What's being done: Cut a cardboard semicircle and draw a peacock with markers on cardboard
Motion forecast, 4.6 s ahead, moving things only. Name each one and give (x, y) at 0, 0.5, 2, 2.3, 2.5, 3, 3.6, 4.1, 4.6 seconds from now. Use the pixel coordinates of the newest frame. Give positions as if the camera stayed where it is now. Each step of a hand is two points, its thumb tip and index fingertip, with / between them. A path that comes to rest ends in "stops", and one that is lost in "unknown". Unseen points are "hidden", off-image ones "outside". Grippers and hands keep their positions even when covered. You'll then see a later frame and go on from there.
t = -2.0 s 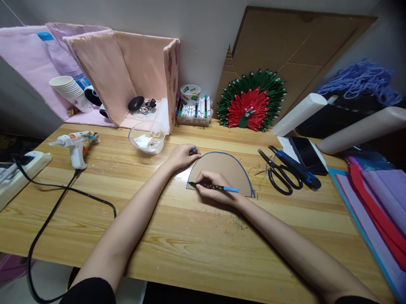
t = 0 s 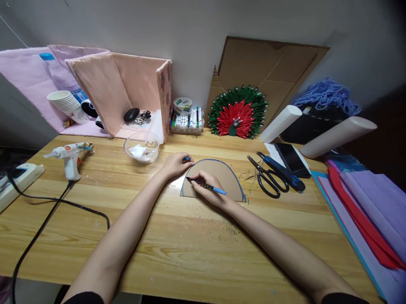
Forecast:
blue and black marker: (208, 187) (207, 186) (225, 171) (227, 183) (227, 175) (227, 139) (221, 175) (208, 183) (207, 188)
blue marker cap: (187, 159) (187, 159) hidden hidden (199, 154) (214, 159) (187, 150) stops
left hand: (194, 164)/(192, 163) (194, 164)/(192, 163) (198, 168)/(204, 168) (203, 169)/(211, 166) (201, 157)/(204, 144) (220, 163)/(217, 170) (190, 149)/(191, 160) stops
right hand: (194, 183)/(192, 182) (195, 182)/(191, 180) (212, 165)/(211, 168) (212, 175)/(212, 173) (214, 166)/(211, 162) (221, 152)/(217, 147) (203, 176)/(202, 174) (195, 183)/(194, 183) (193, 189)/(192, 190)

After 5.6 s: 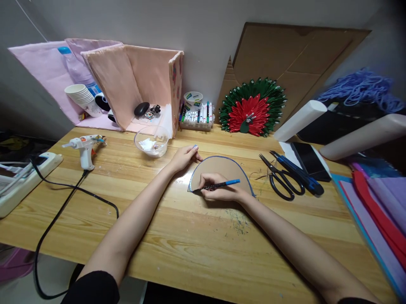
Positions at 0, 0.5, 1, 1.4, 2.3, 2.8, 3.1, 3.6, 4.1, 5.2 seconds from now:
blue and black marker: (217, 186) (253, 177) (291, 190) (286, 187) (285, 190) (285, 191) (287, 192) (289, 190) (285, 197) (265, 174)
blue marker cap: (195, 148) (195, 147) (215, 157) (219, 164) (219, 165) (219, 165) (219, 165) (211, 139) (243, 185) hidden
left hand: (199, 147)/(199, 158) (200, 146)/(198, 157) (216, 159)/(215, 167) (222, 168)/(221, 171) (223, 169)/(221, 171) (223, 169)/(221, 171) (222, 169)/(220, 171) (218, 145)/(211, 154) (246, 191)/(233, 195) (221, 183)/(211, 157)
right hand: (205, 192)/(202, 191) (231, 175)/(229, 172) (262, 180)/(266, 185) (261, 176)/(265, 184) (258, 190)/(270, 197) (257, 190)/(270, 197) (258, 190)/(271, 197) (272, 182)/(265, 177) (274, 192)/(268, 191) (276, 177)/(265, 164)

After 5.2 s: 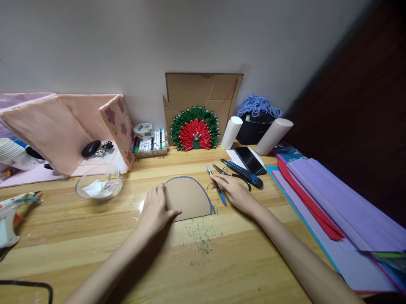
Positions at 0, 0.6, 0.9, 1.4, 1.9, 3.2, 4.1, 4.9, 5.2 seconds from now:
blue and black marker: (217, 187) (219, 169) stops
cardboard semicircle: (185, 199) (172, 180) (163, 173) (174, 175) (186, 187) (174, 182) (167, 185) (174, 180) (176, 172)
black-handled scissors: (232, 177) (227, 183) (237, 179) (229, 198) (225, 202) (223, 202) (221, 206) (225, 198) (222, 201)
left hand: (180, 208)/(167, 184) (158, 176)/(159, 174) (147, 171)/(148, 168) (155, 177)/(154, 170) (171, 186)/(168, 182) (160, 178)/(159, 171) (154, 180)/(154, 174) (155, 174)/(161, 171) (158, 178)/(163, 174)
right hand: (224, 187)/(212, 178) (234, 190)/(234, 183) (241, 187)/(244, 188) (240, 185)/(218, 201) (234, 191)/(214, 205) (223, 204)/(219, 210) (211, 210)/(220, 212) (224, 186)/(213, 201) (210, 204)/(210, 202)

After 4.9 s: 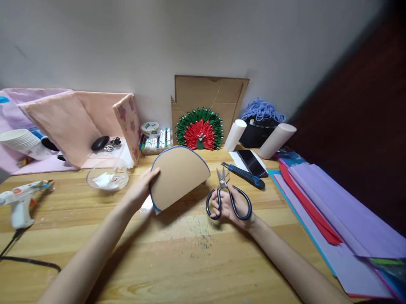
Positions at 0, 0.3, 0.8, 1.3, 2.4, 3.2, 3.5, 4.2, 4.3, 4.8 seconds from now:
cardboard semicircle: (179, 176) (181, 168) (184, 168) (185, 175) (187, 178) (185, 177) (178, 173) (189, 194) (189, 196) (195, 171)
black-handled scissors: (226, 196) (221, 200) (229, 201) (246, 189) (241, 197) (242, 195) (241, 195) (231, 201) (230, 202) (238, 199)
left hand: (161, 169)/(166, 166) (164, 173)/(168, 169) (188, 194)/(184, 179) (181, 187)/(179, 175) (187, 191)/(179, 175) (179, 186)/(177, 173) (171, 182)/(170, 170) (175, 180)/(179, 183) (172, 175)/(179, 180) (174, 178)/(174, 178)
right hand: (226, 184)/(215, 198) (212, 199)/(211, 199) (212, 198)/(210, 199) (233, 180)/(224, 190) (232, 193)/(219, 202) (233, 192)/(223, 202) (240, 190)/(222, 200) (213, 203)/(214, 201) (212, 204)/(214, 202) (221, 190)/(218, 194)

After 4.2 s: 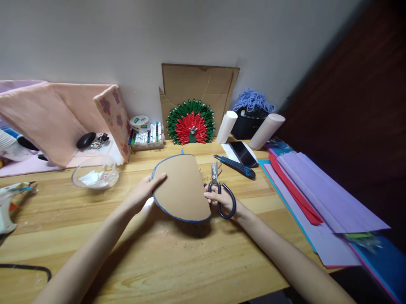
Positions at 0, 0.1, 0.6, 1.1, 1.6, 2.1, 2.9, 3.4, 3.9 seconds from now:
blue and black marker: (182, 151) (182, 151) (182, 151) (182, 151) (182, 151) (182, 151) (207, 159) (224, 153) (228, 166)
cardboard semicircle: (181, 188) (182, 190) (186, 165) (165, 161) (157, 155) (153, 159) (165, 168) stops
black-handled scissors: (218, 192) (217, 193) (223, 189) (226, 184) (230, 180) (236, 183) (248, 185) stops
left hand: (166, 174)/(171, 178) (163, 170)/(171, 175) (164, 173)/(165, 173) (145, 172)/(145, 167) (139, 168)/(138, 164) (134, 166)/(134, 163) (144, 170)/(145, 166) (184, 180)/(183, 166) (204, 173)/(208, 170)
right hand: (205, 195)/(206, 193) (204, 196)/(206, 194) (212, 182)/(210, 186) (218, 177)/(216, 181) (222, 179)/(227, 181) (226, 175)/(227, 175) (208, 170)/(205, 167) (225, 163)/(224, 158) (232, 176)/(234, 175)

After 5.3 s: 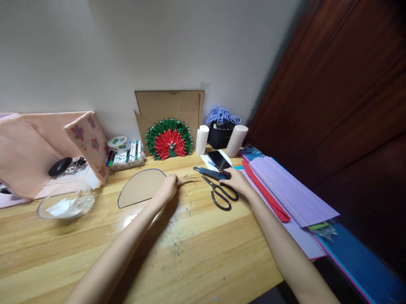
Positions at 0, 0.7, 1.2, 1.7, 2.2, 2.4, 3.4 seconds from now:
blue and black marker: (214, 174) (202, 165) (193, 179) stops
pale pink roll: (237, 141) (237, 141) (237, 141) (236, 140) (220, 131) (215, 134) (213, 135)
thin cardboard scraps: (187, 181) (175, 186) (176, 183) (186, 183) (180, 185) (178, 182) (178, 182)
left hand: (177, 182)/(179, 185) (167, 189)/(166, 191) (172, 186)/(172, 185) (187, 188)/(190, 185) (179, 191)/(182, 190) (177, 193)/(179, 192) (178, 195)/(180, 195)
right hand: (220, 181)/(220, 173) (203, 172)/(202, 168) (207, 173)/(206, 166) (231, 141)/(242, 136) (216, 135)/(225, 125) (211, 137)/(218, 128) unknown

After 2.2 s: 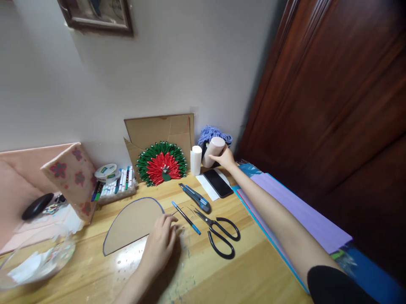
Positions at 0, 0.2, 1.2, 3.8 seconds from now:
black smartphone: (218, 183) (218, 183) hidden (227, 180)
white paper sheet: (207, 187) (207, 187) (207, 187) (214, 175)
thin cardboard scraps: (176, 219) (174, 215) (175, 214) (161, 229)
left hand: (174, 228)/(178, 225) (172, 230)/(175, 228) (174, 232)/(176, 232) (227, 189)/(229, 187)

